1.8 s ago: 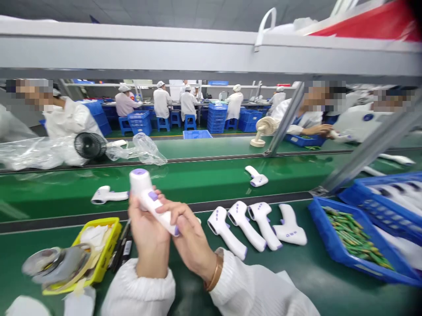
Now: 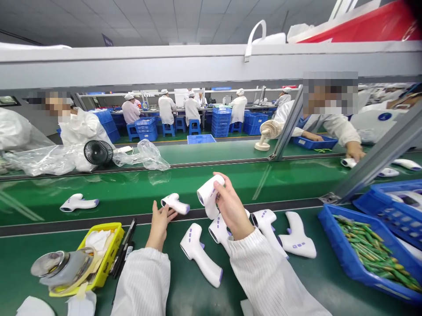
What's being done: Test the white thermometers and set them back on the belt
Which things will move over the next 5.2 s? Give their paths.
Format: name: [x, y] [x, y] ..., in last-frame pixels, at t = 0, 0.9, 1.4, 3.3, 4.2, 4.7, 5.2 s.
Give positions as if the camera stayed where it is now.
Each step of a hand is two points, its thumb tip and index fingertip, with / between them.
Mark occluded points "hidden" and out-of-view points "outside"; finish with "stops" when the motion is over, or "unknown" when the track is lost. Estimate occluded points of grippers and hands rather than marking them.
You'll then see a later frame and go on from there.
white and purple thermometer: [210, 193] [197, 206] [198, 209] [137, 211] [142, 210] [171, 196] [150, 200]
white and purple thermometer: [200, 253] [200, 253] [200, 253] hidden [182, 213] [216, 189] [208, 196]
right hand: [215, 179]/[217, 173] [209, 186]/[202, 181] [209, 189]/[204, 185] [169, 226]/[163, 230] [183, 215]/[186, 201] [223, 179]/[228, 172] [216, 182]/[216, 175]

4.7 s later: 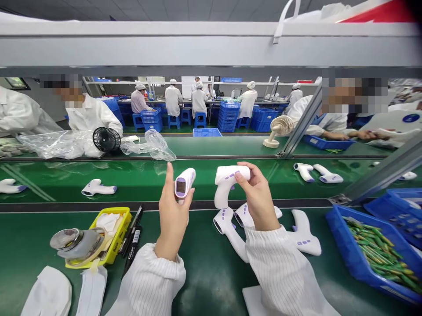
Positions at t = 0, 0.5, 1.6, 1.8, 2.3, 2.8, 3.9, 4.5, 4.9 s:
white and purple thermometer: [185, 183] [106, 187] stops
white and purple thermometer: [227, 181] [220, 187] [212, 200] [213, 200] [210, 198] [207, 191] [157, 193] [162, 193] [181, 191]
white and purple thermometer: [303, 170] [303, 170] [303, 170] [303, 170] [303, 170] [303, 170] [303, 170] [218, 165] [242, 174]
left hand: [195, 190]/[168, 166] [189, 187]/[185, 182] [223, 210]/[215, 177] [223, 208]/[215, 176] [223, 203]/[209, 177] [208, 197]/[200, 175] [142, 189]/[146, 177] [148, 181]/[148, 176] [184, 183]/[166, 166]
right hand: [236, 171]/[239, 165] [228, 174]/[227, 167] [224, 184]/[221, 178] [225, 184]/[221, 179] [221, 193]/[217, 176] [214, 187]/[216, 174] [193, 187]/[191, 185] [219, 164]/[221, 162] [229, 179]/[226, 158]

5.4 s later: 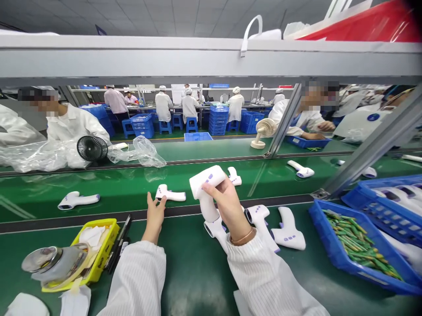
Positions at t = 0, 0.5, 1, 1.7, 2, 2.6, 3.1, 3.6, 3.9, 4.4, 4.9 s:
white and purple thermometer: [169, 194] [46, 201] stops
white and purple thermometer: [207, 188] [190, 198] [194, 204] [188, 202] [188, 203] [184, 199] [137, 209] [80, 208] [86, 206] [123, 201] [161, 191]
white and purple thermometer: [233, 176] [233, 176] [233, 176] [233, 176] [233, 176] [233, 176] [233, 176] [233, 176] [172, 177] [185, 225] [205, 257]
white and purple thermometer: [300, 169] [300, 169] [300, 169] [300, 169] [300, 169] [300, 169] [300, 169] [300, 169] [300, 169] [300, 169] [224, 171]
left hand: [169, 193]/[161, 189] [199, 207]/[192, 181] [208, 212]/[197, 183] [203, 207]/[195, 185] [202, 208]/[193, 185] [195, 202]/[182, 179] [140, 193]/[151, 186] [76, 205]/[69, 196] [70, 203]/[62, 197] [108, 193]/[105, 188] [169, 192]/[156, 173]
right hand: [204, 181]/[208, 175] [204, 184]/[196, 174] [207, 186]/[202, 179] [202, 188]/[197, 179] [201, 193]/[196, 178] [196, 192]/[193, 177] [152, 243]/[137, 229] [127, 206]/[131, 202] [157, 192]/[151, 188] [174, 256]/[168, 251] [229, 182]/[220, 180]

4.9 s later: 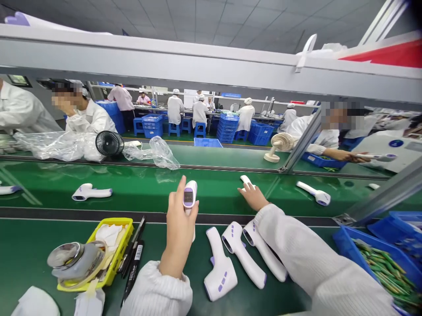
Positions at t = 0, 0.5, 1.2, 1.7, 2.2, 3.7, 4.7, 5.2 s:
white and purple thermometer: [190, 197] [181, 198] [192, 205] stops
white and purple thermometer: [247, 183] [231, 194] [258, 227] [266, 233] [266, 232] hidden [171, 226] hidden
white and purple thermometer: [314, 193] [314, 193] [314, 193] [314, 193] [314, 193] [314, 193] [229, 190] hidden
left hand: [196, 200]/[184, 177] [187, 201]/[178, 192] [254, 230]/[231, 192] [258, 235]/[239, 195] [254, 230]/[235, 194] unknown
right hand: [247, 195]/[237, 191] [231, 190]/[226, 182] [250, 198]/[238, 188] [247, 201]/[237, 191] [247, 205]/[235, 191] [212, 244]/[209, 237] [232, 205]/[227, 196] unknown

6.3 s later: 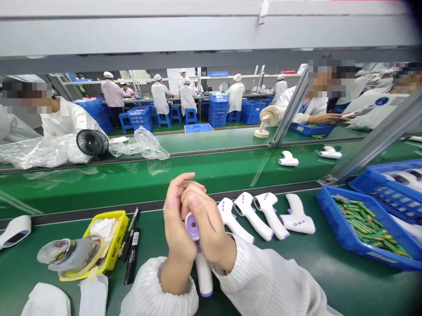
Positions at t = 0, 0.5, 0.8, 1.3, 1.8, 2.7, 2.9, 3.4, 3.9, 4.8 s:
white and purple thermometer: [200, 250] [227, 218] [226, 206] [183, 197] [51, 194] stops
white and purple thermometer: [288, 159] [288, 159] [288, 159] [288, 159] [258, 154] hidden hidden hidden hidden [159, 196]
left hand: [169, 192]/[193, 178] [216, 193]/[199, 170] [229, 208]/[212, 177] [181, 186]/[175, 183] [173, 187]/[175, 188] [218, 195]/[200, 167] [224, 199]/[209, 167] [226, 200]/[211, 169] [221, 197]/[206, 170] [158, 181]/[168, 173]
right hand: [193, 196]/[188, 224] [243, 158]/[237, 186] [233, 155]/[225, 172] [215, 165]/[210, 165] [251, 166]/[251, 164] [220, 170]/[211, 161] [223, 173]/[214, 165] [223, 173]/[215, 168] [219, 181]/[211, 167] [176, 230]/[161, 214]

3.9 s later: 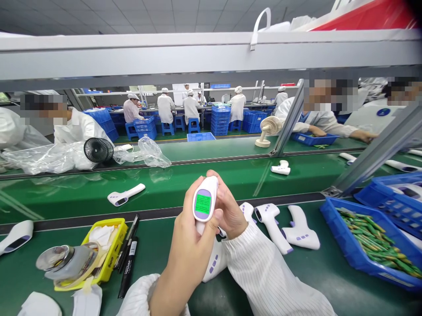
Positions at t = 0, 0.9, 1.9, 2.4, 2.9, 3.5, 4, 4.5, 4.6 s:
white and purple thermometer: hidden [155, 205] [129, 197] [146, 198] [181, 207] [151, 190] stops
white and purple thermometer: [281, 168] [281, 168] [281, 168] [216, 169] [222, 186] [212, 193] [208, 199] [206, 200] [205, 199]
left hand: [217, 207]/[203, 179] [158, 189]/[167, 182] [125, 189]/[122, 185] [143, 185]/[143, 181] [185, 196]/[177, 188] [215, 204]/[202, 178] [220, 208]/[208, 178] [223, 210]/[206, 179] [218, 205]/[205, 179]
right hand: [215, 190]/[208, 177] [171, 239]/[157, 222] [238, 173]/[232, 170] [231, 170]/[228, 167] [238, 162]/[233, 167] [217, 174]/[207, 175] [216, 182]/[210, 175] [214, 182]/[209, 176] [214, 186]/[207, 174]

